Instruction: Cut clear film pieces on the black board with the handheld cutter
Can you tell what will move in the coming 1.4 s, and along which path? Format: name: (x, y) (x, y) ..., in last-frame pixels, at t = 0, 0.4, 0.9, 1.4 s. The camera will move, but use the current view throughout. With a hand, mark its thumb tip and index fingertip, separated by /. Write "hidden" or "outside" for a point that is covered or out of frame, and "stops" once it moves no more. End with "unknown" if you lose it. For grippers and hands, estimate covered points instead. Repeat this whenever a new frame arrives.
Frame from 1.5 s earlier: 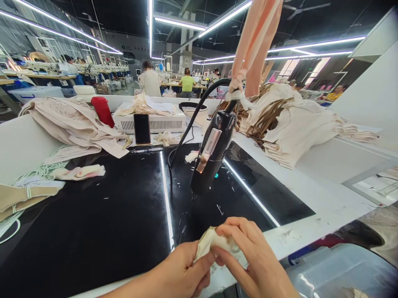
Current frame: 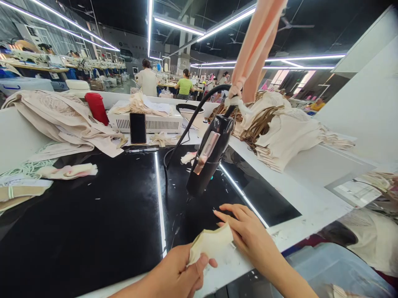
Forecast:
cream fabric cutout stack: (211, 244) (212, 244) (206, 245) (205, 251)
left hand: (212, 250)/(215, 268) (213, 250)/(214, 268) (215, 252)/(210, 274) (220, 252)/(205, 275)
right hand: (227, 221)/(217, 216) (256, 238)/(258, 239) (215, 250)/(211, 237) (213, 254)/(212, 258)

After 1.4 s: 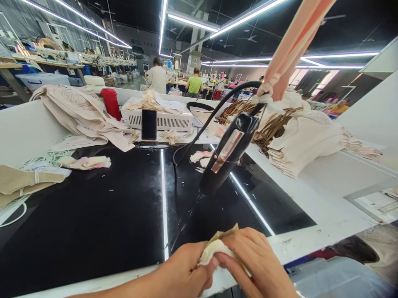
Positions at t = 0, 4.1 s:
cream fabric cutout stack: (215, 250) (223, 204)
tan paper template: (225, 233) (145, 192)
left hand: (231, 252)/(214, 273) (130, 196)/(133, 190)
right hand: (222, 254)/(221, 257) (157, 194)/(150, 199)

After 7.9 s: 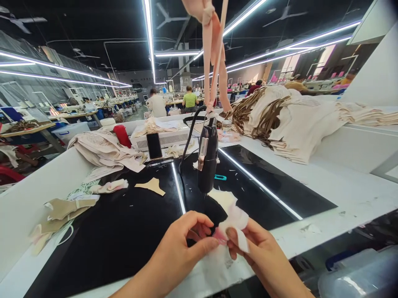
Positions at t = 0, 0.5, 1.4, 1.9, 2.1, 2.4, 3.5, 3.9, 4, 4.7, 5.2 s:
pink-stained white cloth: (230, 230) (230, 231) (216, 235) (218, 239) (219, 238) (217, 242) (214, 252) (229, 242) (225, 244) stops
left hand: (215, 237)/(214, 231) (220, 259)/(230, 259) (219, 238)/(209, 235) (220, 244)/(219, 242) (222, 241)/(222, 254) (226, 239)/(227, 250) (223, 255)/(223, 259) (237, 263)/(247, 267) (241, 262)/(257, 267) (245, 255)/(236, 272) (243, 261)/(241, 273)
right hand: (227, 226)/(225, 232) (229, 224)/(225, 227) (228, 233)/(221, 242) (225, 234)/(222, 251) (227, 232)/(227, 252) (224, 235)/(225, 256) (228, 252)/(218, 252) (240, 253)/(236, 261) (237, 260)/(233, 263) (248, 265)/(231, 258) (246, 264)/(233, 258)

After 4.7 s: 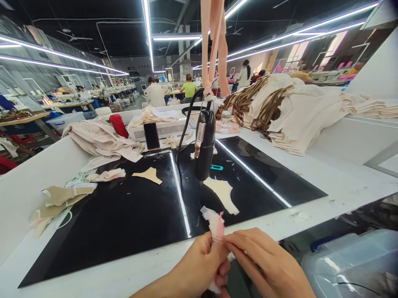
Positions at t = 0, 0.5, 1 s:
pink-stained white cloth: (216, 229) (218, 228) (229, 234)
left hand: (235, 237)/(226, 253) (234, 243)/(231, 253) (246, 253)/(227, 261)
right hand: (238, 247)/(222, 240) (236, 245)/(225, 240) (244, 234)/(237, 229)

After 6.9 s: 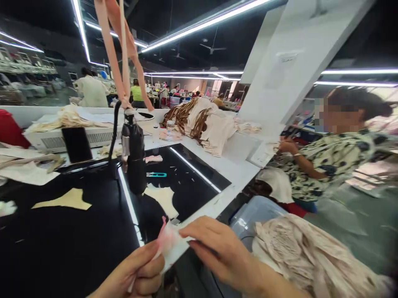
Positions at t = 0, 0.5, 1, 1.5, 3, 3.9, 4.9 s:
pink-stained white cloth: (169, 243) (165, 246) (166, 248) (170, 254) (167, 250) (166, 265) (169, 236)
left hand: (156, 246)/(142, 272) (158, 247)/(153, 269) (160, 250)/(166, 256) (168, 257)/(172, 265) (159, 250)/(156, 273) (164, 252)/(170, 266) (182, 246)/(167, 248)
right hand: (195, 244)/(177, 236) (180, 252)/(166, 238) (183, 248)/(170, 239) (175, 269)/(165, 250) (212, 212)/(206, 217) (177, 259)/(163, 256) (171, 227)/(182, 246)

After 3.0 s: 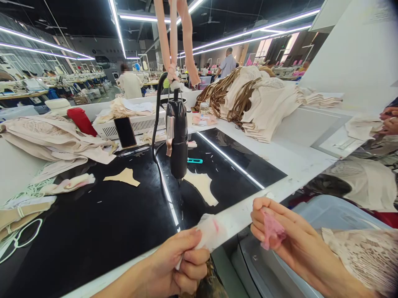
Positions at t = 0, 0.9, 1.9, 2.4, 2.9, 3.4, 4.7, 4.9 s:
pink-stained white cloth: (208, 233) (207, 245) (210, 221) (223, 214) (233, 201) (236, 194) (232, 188) (231, 191)
small pink fabric scrap: (272, 229) hidden hidden (249, 233) (265, 228) hidden hidden hidden
left hand: (202, 232)/(198, 250) (207, 235)/(212, 248) (227, 235)/(207, 231) (227, 201)/(210, 226) (241, 191)/(232, 213) (247, 187)/(235, 195) (239, 177)/(236, 184) (241, 180)/(237, 189)
right hand: (263, 205)/(254, 209) (217, 243)/(203, 236) (212, 213)/(223, 232) (227, 202)/(232, 220) (236, 203)/(234, 214) (236, 199)/(244, 208) (245, 191)/(240, 186) (240, 192)/(231, 188)

